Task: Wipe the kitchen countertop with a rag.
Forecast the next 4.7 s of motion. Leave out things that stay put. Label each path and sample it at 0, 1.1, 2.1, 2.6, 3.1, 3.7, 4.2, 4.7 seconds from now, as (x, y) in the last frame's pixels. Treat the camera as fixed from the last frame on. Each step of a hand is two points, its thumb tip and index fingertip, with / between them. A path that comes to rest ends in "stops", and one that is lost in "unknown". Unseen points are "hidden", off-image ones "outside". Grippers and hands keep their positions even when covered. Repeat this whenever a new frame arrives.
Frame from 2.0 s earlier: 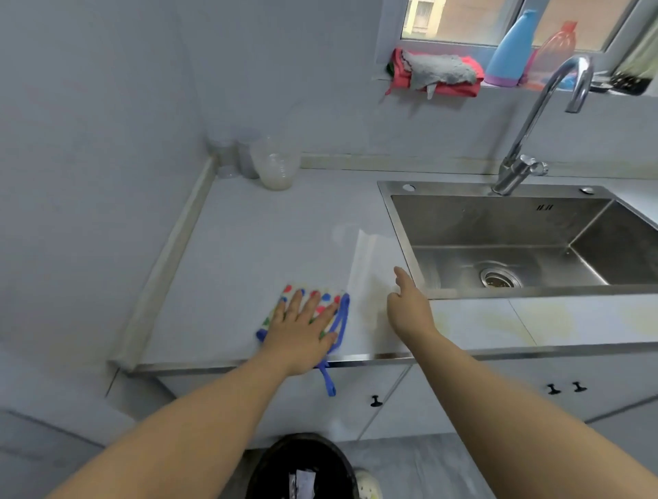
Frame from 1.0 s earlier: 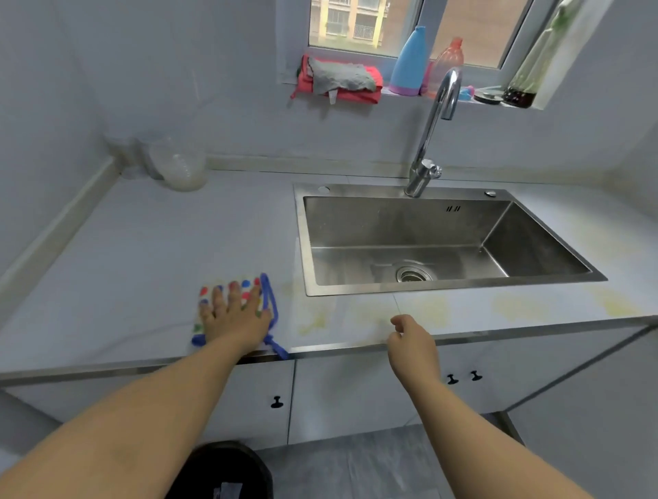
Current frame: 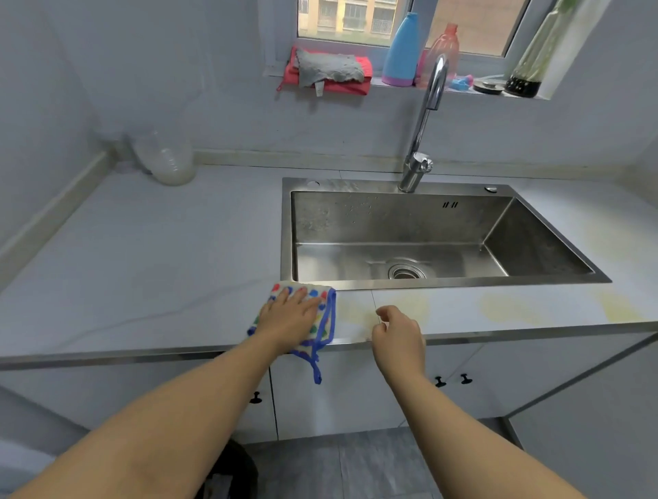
polka-dot rag with blue trim: (296, 317) (303, 308) (359, 315) (341, 314) (337, 312) (402, 313) (446, 307) (451, 306)
left hand: (308, 314)/(312, 285) (272, 288)/(288, 269) (265, 292)/(285, 272) (268, 290)/(285, 272) (276, 289)/(286, 273) (327, 296)/(327, 273) (351, 284)/(351, 283) (366, 282)/(358, 269)
right hand: (386, 322)/(378, 306) (265, 302)/(284, 281) (333, 307)/(346, 285) (314, 302)/(331, 279) (310, 302)/(323, 278) (375, 306)/(386, 284) (418, 298)/(425, 278) (424, 297)/(432, 275)

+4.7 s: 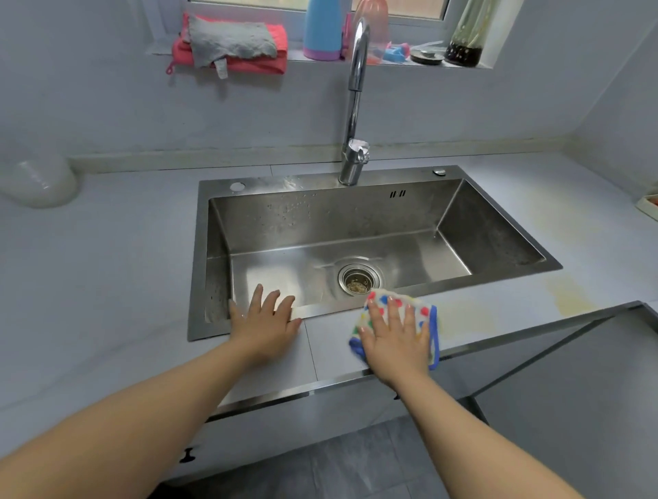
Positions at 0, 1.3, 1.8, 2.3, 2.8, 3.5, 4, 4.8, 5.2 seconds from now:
polka-dot rag with blue trim: (396, 328) (414, 330) (427, 326) (465, 315) (500, 306) (535, 307) (553, 310) (525, 304) (526, 299)
left hand: (296, 312)/(290, 292) (351, 315)/(340, 287) (351, 315)/(340, 286) (399, 297)/(391, 285) (421, 279)/(413, 293) (467, 278)/(461, 290) (475, 291)/(459, 273) (472, 287)/(461, 270) (472, 285)/(458, 283)
right hand: (365, 321)/(374, 291) (384, 331)/(381, 296) (404, 329)/(390, 295) (437, 311)/(435, 283) (470, 298)/(474, 276) (513, 307)/(494, 279) (530, 310)/(514, 283) (502, 306)/(487, 278) (500, 299)/(492, 269)

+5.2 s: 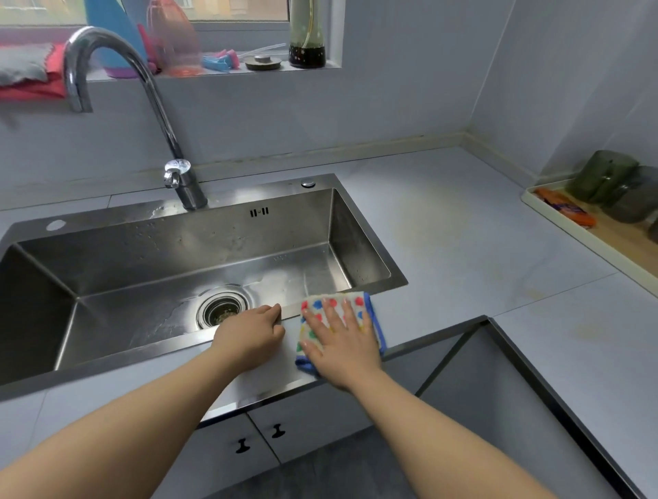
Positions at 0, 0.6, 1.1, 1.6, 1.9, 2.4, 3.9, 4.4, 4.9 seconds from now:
polka-dot rag with blue trim: (338, 330) (418, 323) (448, 320) (447, 305) (414, 278) (388, 240) (408, 194) (448, 182) (469, 192)
left hand: (277, 320)/(276, 315) (339, 308)/(339, 294) (349, 310)/(345, 297) (352, 282)/(354, 282) (343, 258)/(346, 256) (341, 234)/(343, 236) (377, 179)/(373, 172) (386, 185)/(376, 174) (387, 185)/(376, 174)
right hand: (303, 335)/(304, 297) (385, 323)/(389, 290) (416, 313)/(422, 285) (417, 294)/(430, 269) (386, 270)/(398, 246) (363, 241)/(368, 216) (387, 192)/(387, 178) (426, 178)/(433, 166) (446, 186)/(454, 176)

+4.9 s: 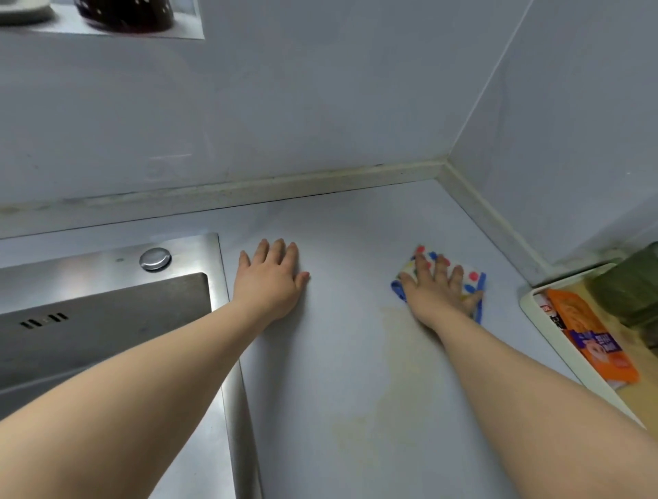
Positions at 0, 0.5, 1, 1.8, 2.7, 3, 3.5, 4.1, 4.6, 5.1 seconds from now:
polka-dot rag with blue trim: (440, 286) (459, 336) (443, 366) (422, 404) (425, 473) outside outside outside outside outside
left hand: (304, 267)/(291, 238) (322, 314)/(315, 284) (317, 372)/(319, 335) (302, 416)/(305, 370) (303, 465)/(302, 391) (294, 482)/(301, 404) outside/(336, 465) outside outside outside
right hand: (404, 273)/(420, 250) (428, 320)/(437, 291) (406, 353)/(413, 315) (384, 395)/(393, 349) (376, 456)/(395, 403) (415, 485)/(441, 435) outside/(423, 478) outside outside outside

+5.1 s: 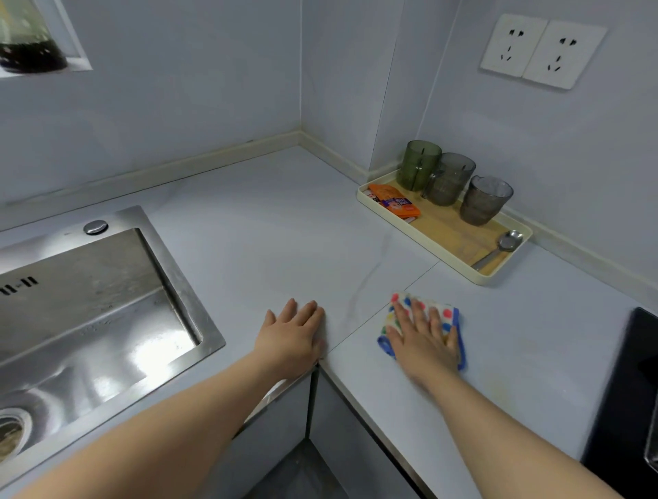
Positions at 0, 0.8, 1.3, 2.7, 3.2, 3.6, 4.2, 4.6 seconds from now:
polka-dot rag with blue trim: (423, 330) (440, 339) (466, 352) (514, 386) (476, 467) outside outside outside
left hand: (323, 333)/(321, 303) (333, 342)/(328, 306) (365, 348)/(365, 318) (441, 349)/(445, 327) (421, 437)/(436, 403) (412, 464)/(428, 426) outside outside
right hand: (391, 324)/(402, 296) (407, 334)/(414, 305) (431, 348)/(436, 318) (476, 375)/(486, 341) (433, 448)/(450, 405) outside/(482, 467) outside outside

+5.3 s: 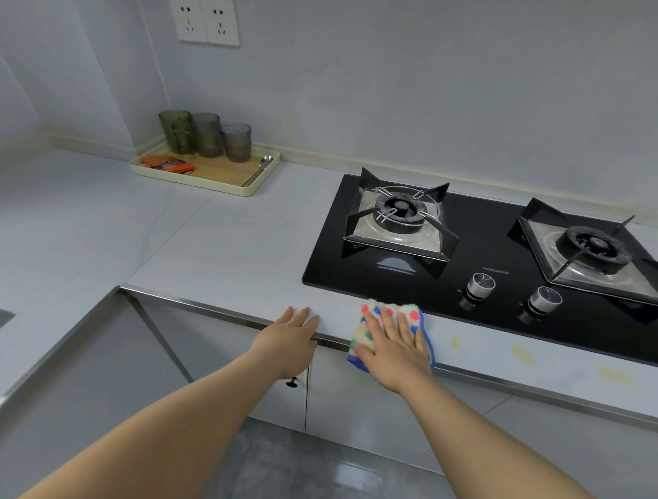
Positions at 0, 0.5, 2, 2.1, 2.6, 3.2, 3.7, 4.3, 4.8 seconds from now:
polka-dot rag with blue trim: (392, 335) (404, 336) (501, 358) (501, 359) (517, 363) (541, 370) (570, 374) (633, 395) outside
left hand: (315, 335)/(317, 310) (318, 336)/(320, 310) (394, 344)/(388, 315) (425, 348)/(428, 316) (445, 353)/(439, 320) (446, 354)/(439, 320) (474, 343)/(463, 305) (557, 377)/(540, 341) (616, 397)/(581, 355)
right hand: (359, 338)/(369, 304) (369, 334)/(382, 303) (470, 350)/(476, 322) (467, 348)/(473, 320) (482, 353)/(486, 324) (507, 363)/(507, 332) (534, 367)/(532, 334) (602, 393)/(585, 353) outside/(648, 366)

